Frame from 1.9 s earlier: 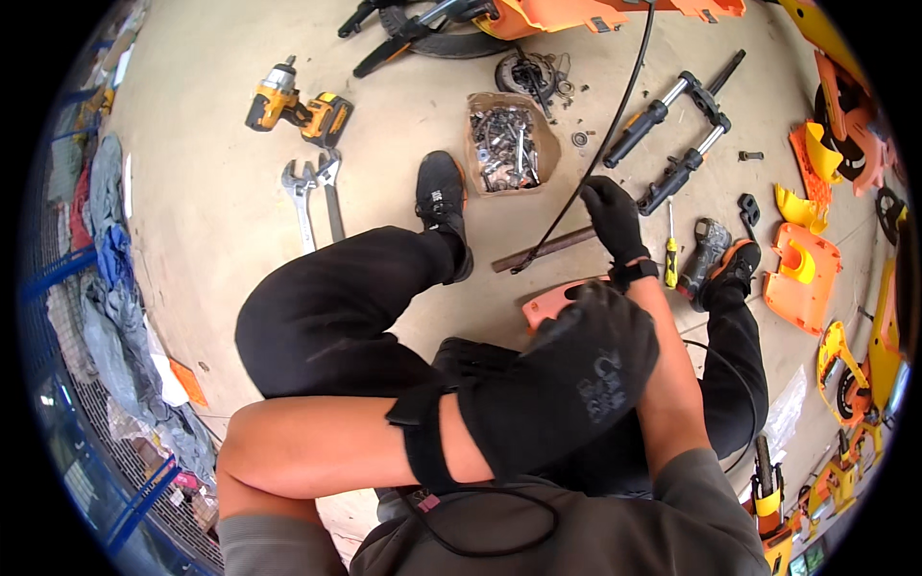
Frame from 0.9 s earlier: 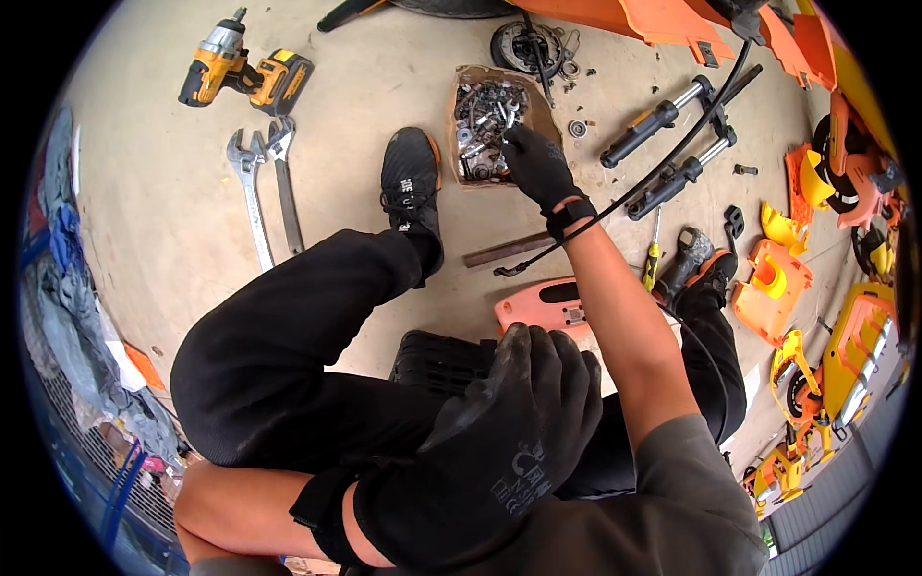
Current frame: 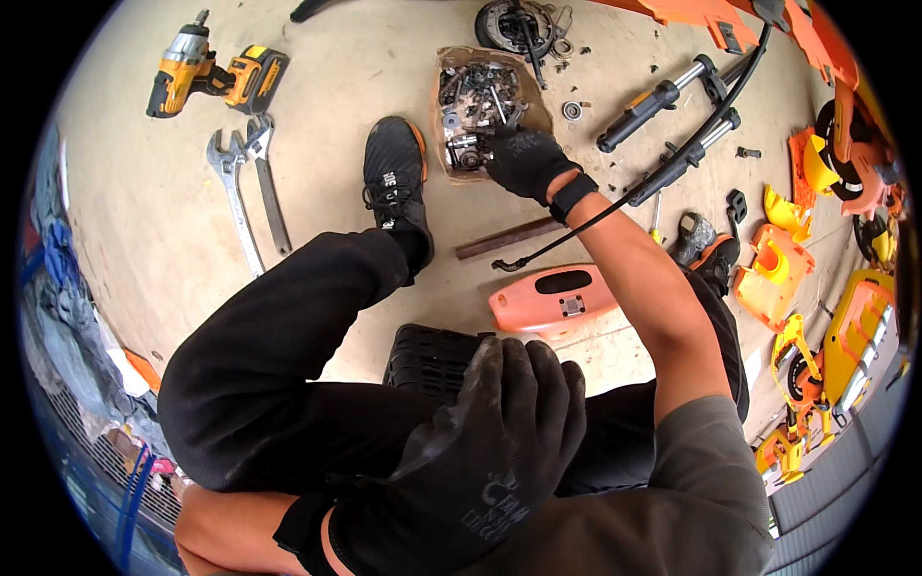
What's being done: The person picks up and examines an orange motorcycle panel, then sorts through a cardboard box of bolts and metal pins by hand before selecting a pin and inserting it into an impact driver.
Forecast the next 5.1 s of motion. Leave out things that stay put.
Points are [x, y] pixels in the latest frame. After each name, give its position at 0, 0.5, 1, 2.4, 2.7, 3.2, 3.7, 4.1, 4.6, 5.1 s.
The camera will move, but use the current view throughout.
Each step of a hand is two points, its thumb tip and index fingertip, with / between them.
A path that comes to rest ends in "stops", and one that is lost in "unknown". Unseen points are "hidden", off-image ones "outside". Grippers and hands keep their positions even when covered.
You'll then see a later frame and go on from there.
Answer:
right hand: [492, 165]/[495, 155] [485, 179]/[487, 176] [480, 151]/[470, 141] [488, 124]/[488, 119] [478, 129]/[477, 126] [476, 113]/[470, 104] [461, 87]/[450, 77] [473, 91]/[465, 86] [471, 116]/[472, 104] [454, 141]/[455, 115]

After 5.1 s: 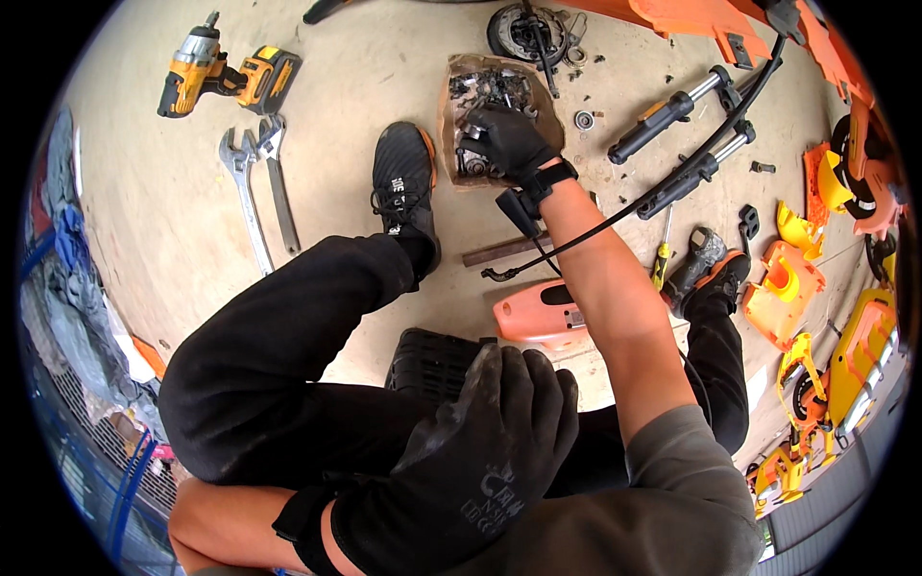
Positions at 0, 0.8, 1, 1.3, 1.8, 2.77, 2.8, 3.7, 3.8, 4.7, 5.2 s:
right hand: [462, 148]/[464, 123] [490, 133]/[508, 120] [471, 143]/[487, 134] [465, 174]/[474, 167] [454, 194]/[461, 192] [486, 126]/[496, 109] [483, 133]/[493, 115] [489, 123]/[495, 106] [481, 133]/[487, 119] [487, 111]/[495, 105] [504, 127]/[510, 124]

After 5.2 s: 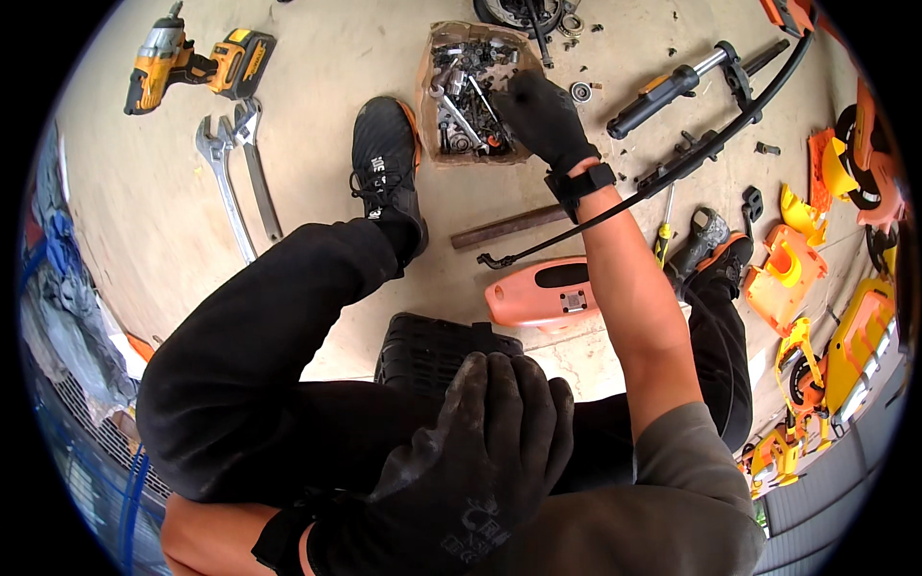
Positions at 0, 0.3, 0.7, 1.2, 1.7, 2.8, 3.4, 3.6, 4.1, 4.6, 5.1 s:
small silver combination wrench: [460, 120] [460, 120] [460, 120] [470, 72] [486, 69] hidden hidden hidden [448, 85] stops
left hand: [531, 434]/[546, 389] [529, 427]/[535, 389] [533, 430]/[536, 390] [533, 428]/[533, 392] [528, 427]/[541, 387] [514, 432]/[528, 398] [500, 442]/[539, 400] [507, 439]/[543, 397] [525, 472]/[571, 425] [540, 457]/[564, 414] [526, 453]/[548, 410]
right hand: [497, 98]/[504, 94] [485, 93]/[484, 87] [473, 116]/[478, 105] [490, 88]/[498, 82] [502, 87]/[507, 90] [441, 122]/[448, 125] [438, 129]/[446, 115] [444, 124]/[451, 108] [648, 231]/[651, 233] [638, 230]/[646, 233] [606, 151]/[605, 152]

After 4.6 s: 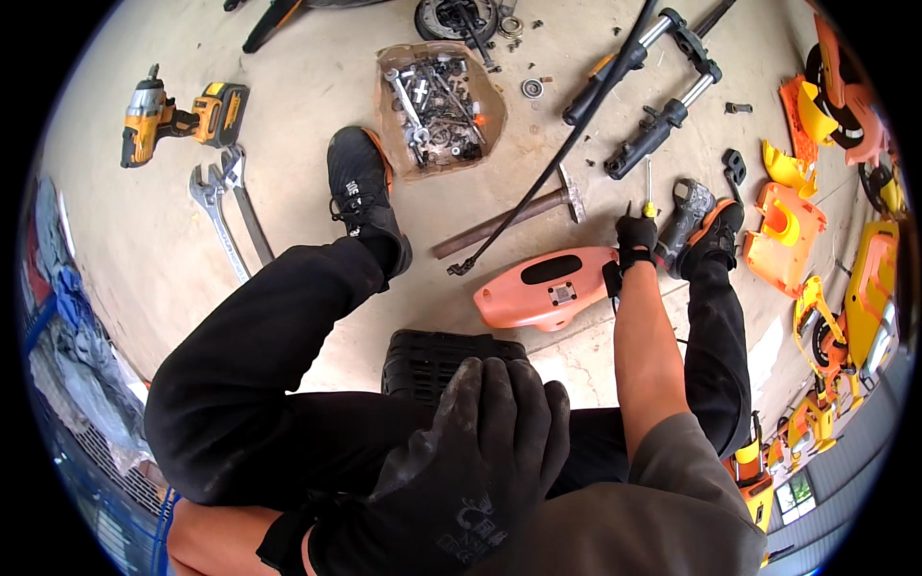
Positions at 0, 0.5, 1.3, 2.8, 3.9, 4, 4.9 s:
left hand: [518, 438]/[535, 388] [500, 433]/[513, 384] [479, 418]/[492, 370] [410, 375]/[420, 310] [346, 92]/[353, 73] [364, 108]/[375, 84] [389, 118]/[400, 120]
right hand: [625, 216]/[635, 217] [565, 137]/[565, 139] [444, 107]/[442, 86] [449, 176]/[448, 169] [455, 123]/[462, 117] [450, 132]/[453, 129] [458, 98]/[464, 96]

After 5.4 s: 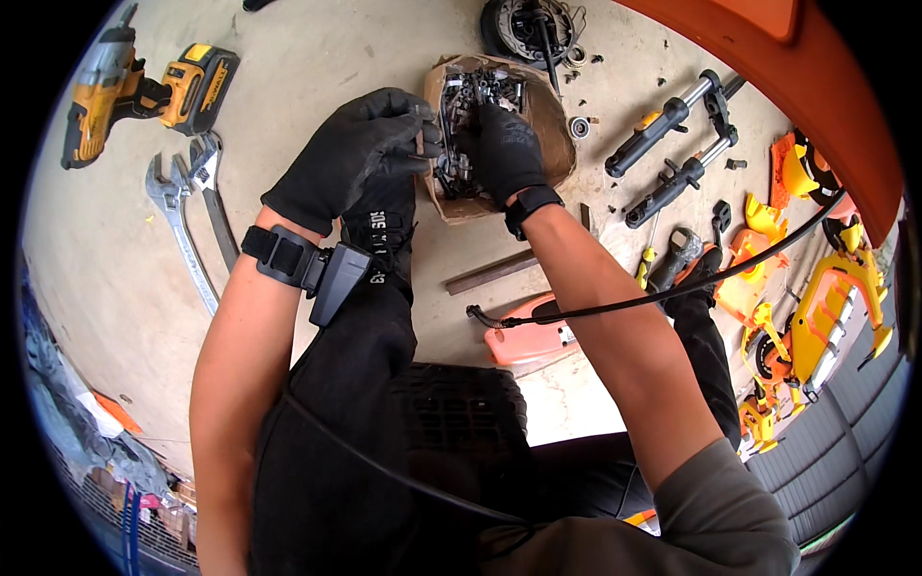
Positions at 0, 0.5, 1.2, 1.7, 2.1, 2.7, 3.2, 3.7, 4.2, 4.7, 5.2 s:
dark metal driver bit: [419, 137] [444, 140] [446, 127] hidden hidden hidden hidden hidden hidden hidden hidden
silver metal driver bit: hidden hidden hidden hidden hidden [428, 148] [411, 155] [405, 151] stops
left hand: [418, 115]/[431, 115] [446, 125]/[459, 119] [426, 115]/[446, 105] [433, 119]/[448, 114] [435, 125]/[452, 121] [420, 127]/[430, 125] [418, 120]/[429, 124] [408, 122]/[425, 120] [406, 130]/[424, 123] [402, 127]/[422, 120] [401, 124]/[421, 117]
right hand: [460, 132]/[475, 123] [492, 128]/[484, 123] [509, 118]/[520, 101] [498, 103]/[506, 108] [494, 100]/[505, 108] [446, 154]/[447, 160] [473, 102]/[491, 96] [483, 141]/[484, 133] [467, 129]/[476, 117] [487, 113]/[486, 112] [487, 156]/[468, 135]

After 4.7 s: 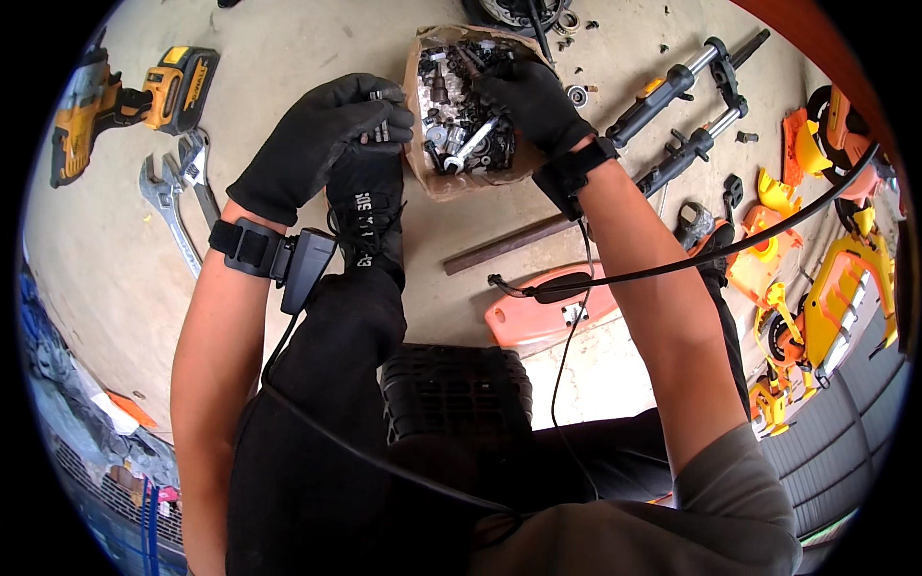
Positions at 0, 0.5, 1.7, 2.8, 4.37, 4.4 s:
dark metal driver bit: hidden hidden [375, 132] [392, 120] [386, 130] [387, 129]
silver metal driver bit: [377, 128] [376, 124] [388, 125] [404, 118] stops
silver metal driver bit: [385, 127] [383, 123] [396, 124] [413, 118] stops
left hand: [379, 105]/[402, 96] [377, 101]/[401, 93] [394, 100]/[416, 96] [386, 81]/[423, 96] [387, 93]/[422, 94] [387, 93]/[422, 94]
right hand: [476, 86]/[476, 85] [480, 130]/[458, 110] [551, 120]/[553, 131] [548, 119]/[552, 131] [522, 87]/[521, 75] [518, 86]/[517, 72]

